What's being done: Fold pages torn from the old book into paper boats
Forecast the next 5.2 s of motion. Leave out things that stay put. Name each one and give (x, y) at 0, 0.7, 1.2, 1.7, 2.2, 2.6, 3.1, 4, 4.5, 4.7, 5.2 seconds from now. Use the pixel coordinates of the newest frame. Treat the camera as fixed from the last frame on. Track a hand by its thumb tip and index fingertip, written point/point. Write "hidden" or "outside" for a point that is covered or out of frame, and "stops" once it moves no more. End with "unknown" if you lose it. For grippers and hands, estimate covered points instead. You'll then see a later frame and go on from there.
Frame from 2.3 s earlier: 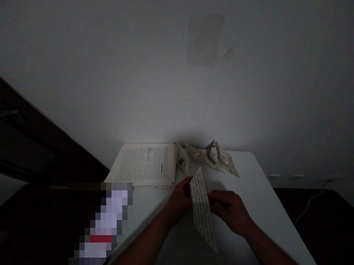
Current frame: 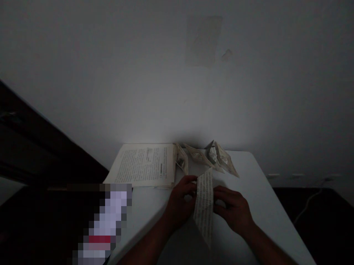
folded paper boat: (204, 205) (207, 202) (204, 200) (203, 193) (202, 199) (202, 199) (199, 189) (198, 158) (189, 151) stops
left hand: (203, 196)/(206, 196) (201, 191)/(208, 179) (199, 189)/(207, 187) (204, 199)/(204, 194) (199, 195)/(204, 193) (199, 195)/(204, 195) (194, 190)/(199, 184) (188, 183)/(188, 181) (189, 184)/(190, 183) (188, 184)/(190, 184) (190, 184)/(192, 189)
right hand: (209, 204)/(204, 198) (210, 200)/(204, 193) (208, 202)/(201, 200) (207, 202)/(201, 197) (208, 201)/(202, 194) (209, 202)/(203, 196) (211, 205)/(208, 198) (211, 183)/(209, 183) (199, 167)/(198, 168) (199, 167)/(198, 167) (204, 172)/(207, 169)

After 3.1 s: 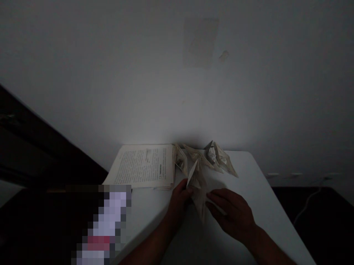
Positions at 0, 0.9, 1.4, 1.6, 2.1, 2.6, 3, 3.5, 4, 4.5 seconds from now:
folded paper boat: (198, 190) (197, 158) (188, 151) stops
left hand: (194, 190)/(198, 184) (187, 183)/(187, 181) (188, 184)/(189, 184) (188, 184)/(189, 185) (189, 185)/(191, 189) (199, 194)/(198, 203) (199, 195)/(198, 203) (191, 189)/(190, 193) (171, 180)/(168, 175) (170, 180)/(169, 178)
right hand: (211, 206)/(207, 199) (210, 184)/(208, 183) (199, 167)/(197, 168) (198, 168)/(197, 167) (204, 173)/(206, 170) (201, 190)/(208, 201) (203, 188)/(211, 200) stops

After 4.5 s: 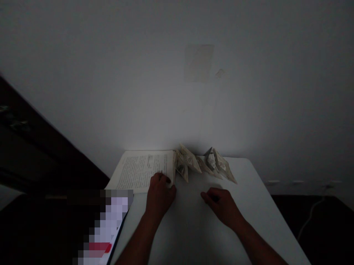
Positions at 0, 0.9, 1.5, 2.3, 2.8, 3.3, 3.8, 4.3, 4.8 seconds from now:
loose printed book page: (143, 172) (142, 170) (171, 178) (213, 199) (201, 204) (204, 209) (204, 211) stops
left hand: (171, 185)/(170, 183) (163, 177)/(162, 181) (191, 199)/(187, 205) (191, 197)/(182, 178) (194, 193)/(193, 191) (195, 196)/(196, 195) (192, 190)/(195, 195) stops
right hand: (203, 194)/(211, 206) (203, 194)/(212, 205) (206, 195)/(192, 192) (224, 195)/(213, 180) (204, 205)/(207, 183) (209, 197)/(205, 191) (205, 198)/(205, 190) stops

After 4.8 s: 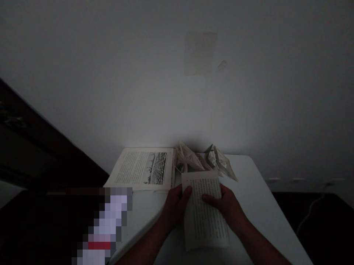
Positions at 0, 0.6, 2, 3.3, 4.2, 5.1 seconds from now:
loose printed book page: (205, 210) (205, 210) (197, 204) (195, 197) (190, 190) (188, 186)
left hand: (191, 187)/(196, 190) (191, 187)/(195, 191) (184, 183)/(185, 191) (178, 179)/(180, 185) (174, 177)/(177, 183) (169, 174)/(173, 177)
right hand: (204, 196)/(205, 186) (204, 197)/(205, 187) (210, 198)/(207, 189) (210, 196)/(213, 205) (209, 197)/(217, 209) (212, 199)/(214, 206)

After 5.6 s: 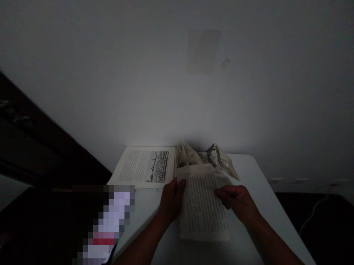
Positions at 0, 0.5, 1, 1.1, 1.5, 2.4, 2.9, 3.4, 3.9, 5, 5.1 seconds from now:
loose printed book page: (202, 202) (203, 204) (204, 209) (205, 210) (205, 215) (204, 218) (203, 222) (202, 219) stops
left hand: (185, 181)/(187, 187) (186, 182)/(189, 188) (188, 184)/(190, 192) (188, 185)/(190, 192) (190, 186)/(192, 194) (190, 197)/(184, 202) (210, 223)/(213, 215) (208, 220)/(214, 212) stops
right hand: (216, 191)/(217, 201) (217, 188)/(219, 200) (219, 186)/(221, 200) (219, 185)/(221, 200) (221, 185)/(223, 198) (213, 187)/(223, 198) (219, 208)/(215, 208) (219, 214)/(215, 213) (215, 193)/(211, 193) (222, 230)/(219, 230) (223, 237)/(220, 236)

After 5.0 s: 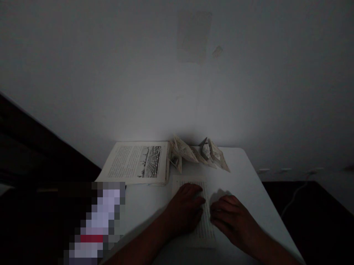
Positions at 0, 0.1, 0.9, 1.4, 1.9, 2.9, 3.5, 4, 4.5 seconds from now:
left hand: (200, 212)/(206, 204) (200, 212)/(206, 204) (206, 217)/(208, 208) (207, 217)/(206, 209) (206, 217)/(207, 209) (201, 214)/(208, 208) (203, 215)/(208, 208) (211, 232)/(206, 191) (198, 229)/(193, 188)
right hand: (213, 220)/(209, 220) (213, 226)/(210, 226) (211, 213)/(210, 215) (208, 183)/(206, 186) (208, 181)/(206, 182) (223, 246)/(209, 206) (218, 242)/(204, 186) stops

